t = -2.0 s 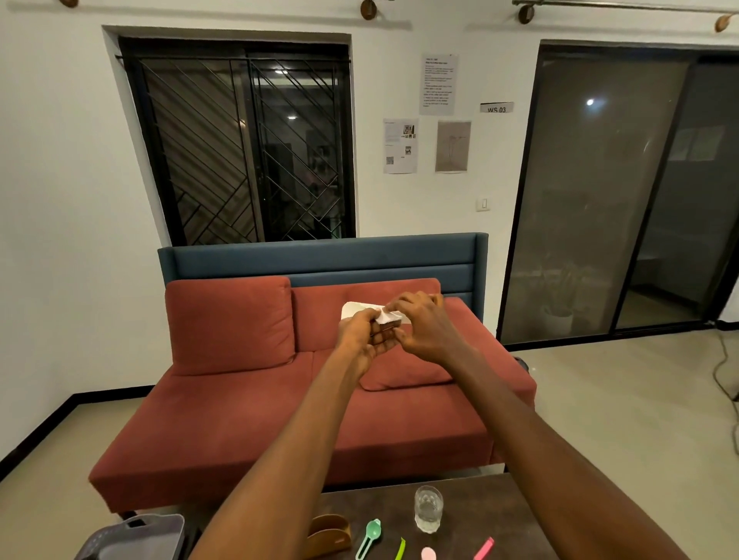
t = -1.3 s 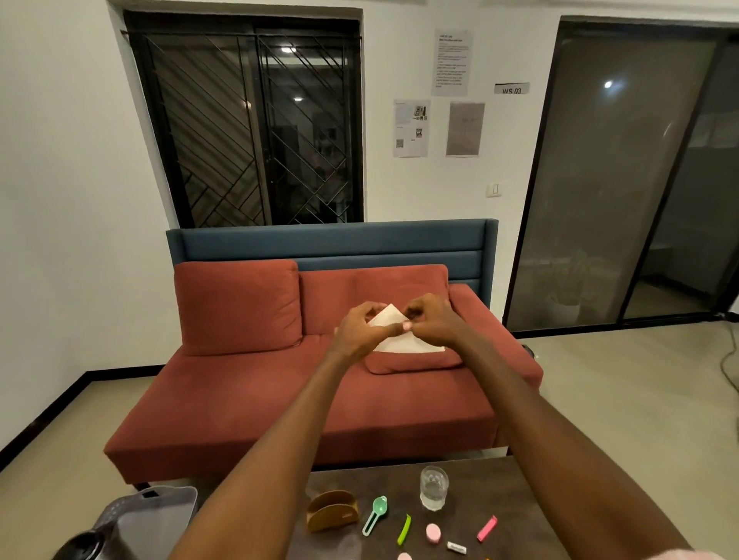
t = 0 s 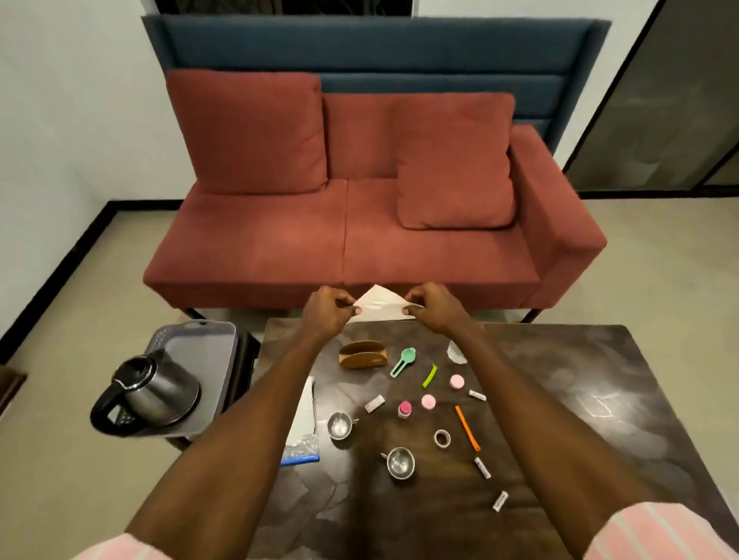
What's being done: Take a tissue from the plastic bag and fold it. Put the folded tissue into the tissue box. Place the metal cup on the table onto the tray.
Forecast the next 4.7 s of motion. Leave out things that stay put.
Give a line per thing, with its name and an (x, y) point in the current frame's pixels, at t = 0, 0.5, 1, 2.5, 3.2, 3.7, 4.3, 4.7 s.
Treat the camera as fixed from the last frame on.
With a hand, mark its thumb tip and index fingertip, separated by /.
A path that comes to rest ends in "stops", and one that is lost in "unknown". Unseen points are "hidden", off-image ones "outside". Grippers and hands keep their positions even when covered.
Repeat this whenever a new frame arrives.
white paper tissue: (381, 305) (366, 341) (362, 357) stops
small steel cup: (339, 426) (339, 426) (339, 426) (339, 426) (339, 426) (341, 425) (307, 385) (211, 325)
small steel cup: (400, 463) (400, 463) (400, 463) (400, 463) (400, 463) (395, 463) (347, 399) (244, 331)
left hand: (361, 311)/(356, 306) (349, 342)/(351, 339) (341, 352)/(344, 350) (344, 436)/(341, 412) (346, 468)/(334, 447) (350, 444)/(333, 410) (324, 391)/(299, 381) (230, 330)/(206, 320)
right hand: (406, 313)/(405, 312) (391, 330)/(385, 328) (388, 344)/(383, 345) (390, 413)/(385, 384) (398, 491)/(408, 464) (390, 480)/(402, 444) (340, 418)/(352, 385) (240, 349)/(251, 323)

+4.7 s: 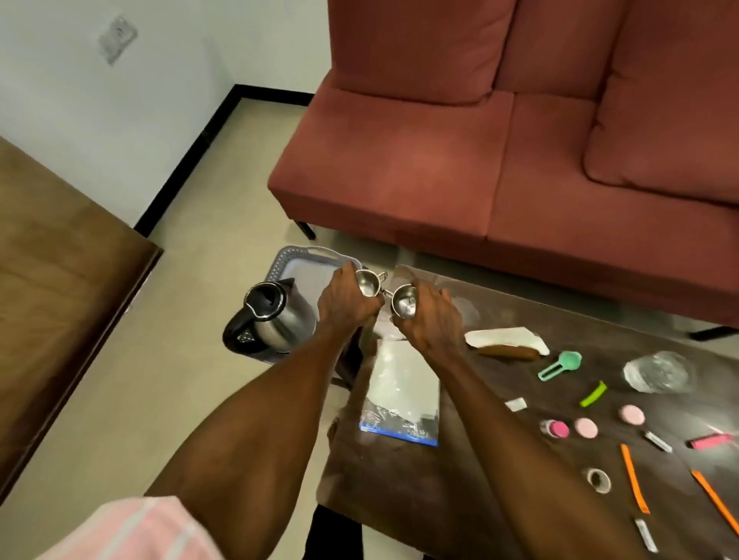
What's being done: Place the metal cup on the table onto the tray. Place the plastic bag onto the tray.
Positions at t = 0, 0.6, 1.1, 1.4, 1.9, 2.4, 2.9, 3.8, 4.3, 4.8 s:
small steel cup: (366, 283) (291, 248) (297, 261) (298, 262) (295, 266) stops
small steel cup: (404, 301) (327, 257) (318, 269) stops
left hand: (387, 294)/(358, 272) (301, 258)/(279, 242) (303, 266)/(289, 254) (303, 266)/(291, 255) (296, 275)/(289, 258) (298, 272)/(288, 256) (293, 275)/(286, 252) (389, 306)/(379, 289) (405, 401)/(388, 380) (401, 425)/(372, 413)
right hand: (395, 320)/(411, 289) (313, 265)/(333, 246) (305, 275)/(329, 256) (303, 272)/(325, 256) (305, 279)/(321, 256) (303, 279)/(320, 258) (306, 283)/(325, 255) (394, 308)/(418, 277) (433, 397)/(456, 368) (437, 426)/(451, 411)

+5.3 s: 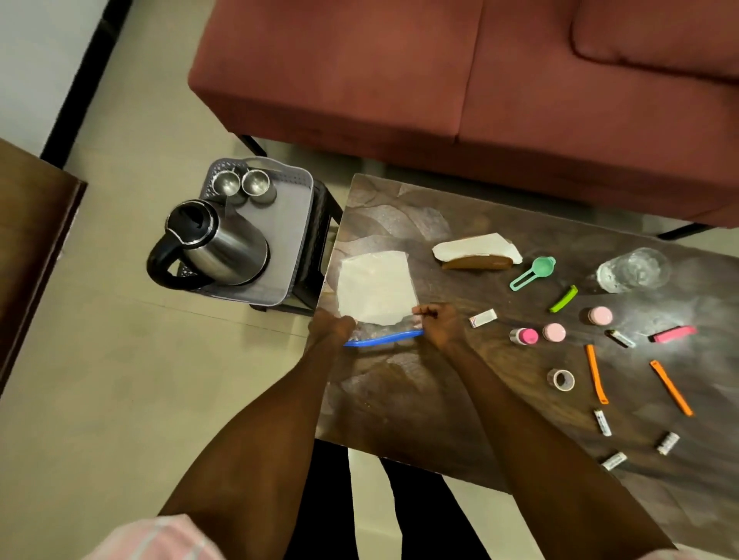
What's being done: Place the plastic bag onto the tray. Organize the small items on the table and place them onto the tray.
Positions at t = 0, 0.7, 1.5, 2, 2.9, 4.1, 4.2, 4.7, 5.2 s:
clear zip bag with blue seal: (378, 297) (275, 159) (211, 178) (197, 165) (220, 193) (222, 201) stops
left hand: (356, 319)/(335, 318) (203, 128)/(202, 130) (153, 161)/(151, 164) (133, 138)/(125, 148) (149, 167)/(150, 181) (144, 160)/(130, 175) (139, 157)/(123, 169) (263, 186)/(247, 177) (437, 270)/(415, 238)
right hand: (422, 322)/(415, 314) (304, 152)/(312, 156) (218, 153)/(227, 161) (210, 143)/(218, 154) (229, 183)/(239, 191) (257, 204)/(260, 182) (256, 199)/(259, 175) (299, 216)/(324, 171) (469, 283)/(488, 241)

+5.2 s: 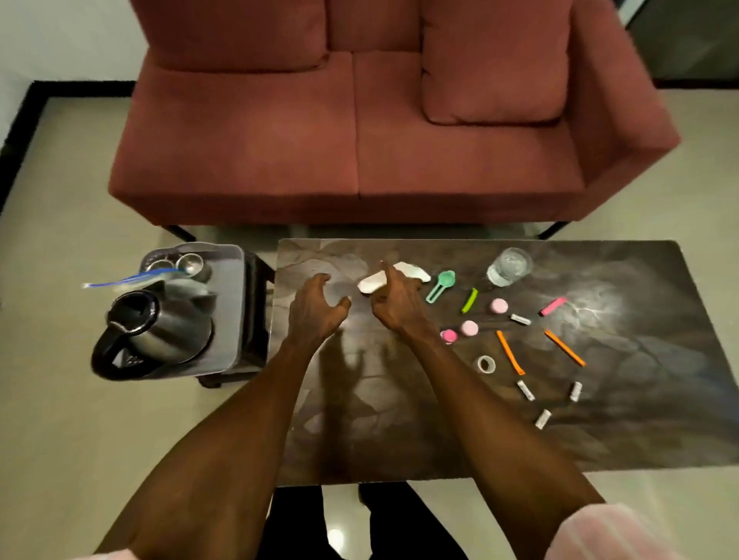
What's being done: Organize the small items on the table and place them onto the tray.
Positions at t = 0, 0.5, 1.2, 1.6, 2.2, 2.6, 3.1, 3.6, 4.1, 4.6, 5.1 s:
long orange clip: (510, 352) (510, 352) (510, 352) (509, 354) (511, 334) (384, 267) (214, 245) (231, 272) (235, 274) (236, 279) (237, 284)
long orange clip: (566, 348) (566, 348) (566, 348) (558, 347) (553, 337) (426, 273) (249, 249) (242, 266) (246, 267) (232, 273) (236, 264)
left hand: (350, 298)/(329, 278) (465, 341)/(448, 320) (527, 350)/(518, 350) (523, 352)/(511, 352) (522, 334)/(508, 334) (392, 266)/(380, 268) (216, 242)/(207, 248) (224, 262)/(217, 259) (231, 272)/(220, 268) (209, 264)/(204, 263) (207, 263)/(202, 264)
right hand: (377, 302)/(384, 267) (484, 350)/(500, 329) (564, 350)/(565, 343) (563, 349)/(564, 347) (554, 333)/(557, 335) (426, 269)/(428, 266) (242, 245)/(243, 231) (235, 258)/(237, 252) (237, 257)/(239, 251) (222, 265)/(225, 262) (218, 266)/(218, 261)

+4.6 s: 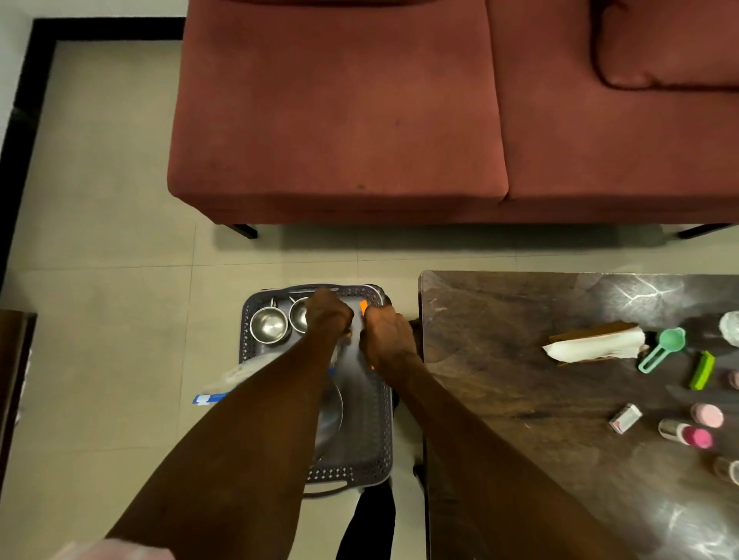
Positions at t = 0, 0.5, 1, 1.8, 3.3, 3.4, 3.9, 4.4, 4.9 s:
long orange clip: (365, 323) (364, 306) (373, 342) stops
small white battery: outside outside outside outside outside outside outside (434, 291) (325, 304)
small white battery: outside outside outside outside outside outside outside (492, 328) (367, 306)
left hand: (345, 319)/(342, 320) (340, 315)/(329, 313) (357, 318)/(353, 322) (656, 406)/(645, 401) outside outside outside (452, 293)/(448, 288) (326, 296)/(325, 295)
right hand: (371, 326)/(371, 318) (360, 323)/(356, 313) (469, 309)/(468, 301) outside outside outside outside (494, 324)/(489, 311) (373, 306)/(361, 292)

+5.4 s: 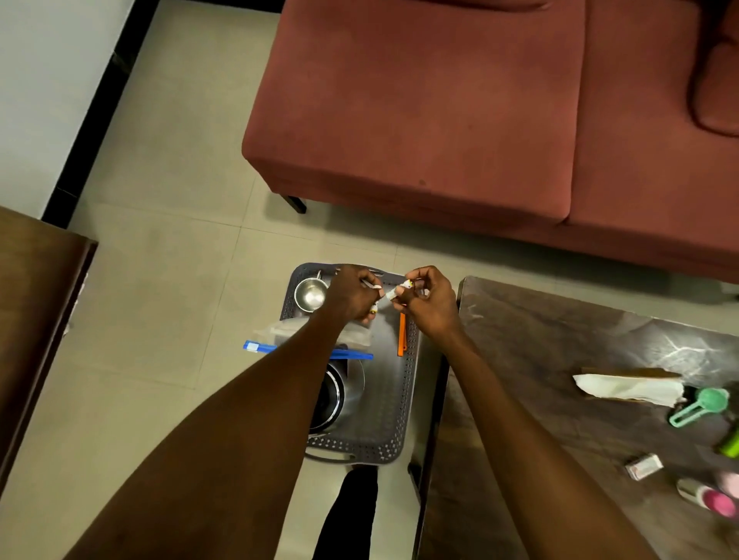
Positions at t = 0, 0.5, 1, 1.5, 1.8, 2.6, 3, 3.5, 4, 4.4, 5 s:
left hand: (382, 292)/(378, 290) (375, 306)/(371, 303) (376, 301)/(371, 300) (377, 285)/(367, 279) (380, 282)/(368, 273) (377, 286)/(365, 278) (372, 282)/(366, 275) (546, 361)/(542, 335) outside outside outside
right hand: (401, 292)/(407, 281) (396, 295)/(394, 285) (391, 294)/(390, 290) (393, 296)/(391, 290) (394, 294)/(393, 288) (393, 296)/(393, 293) (417, 300)/(419, 297) (576, 371)/(597, 344) outside outside outside

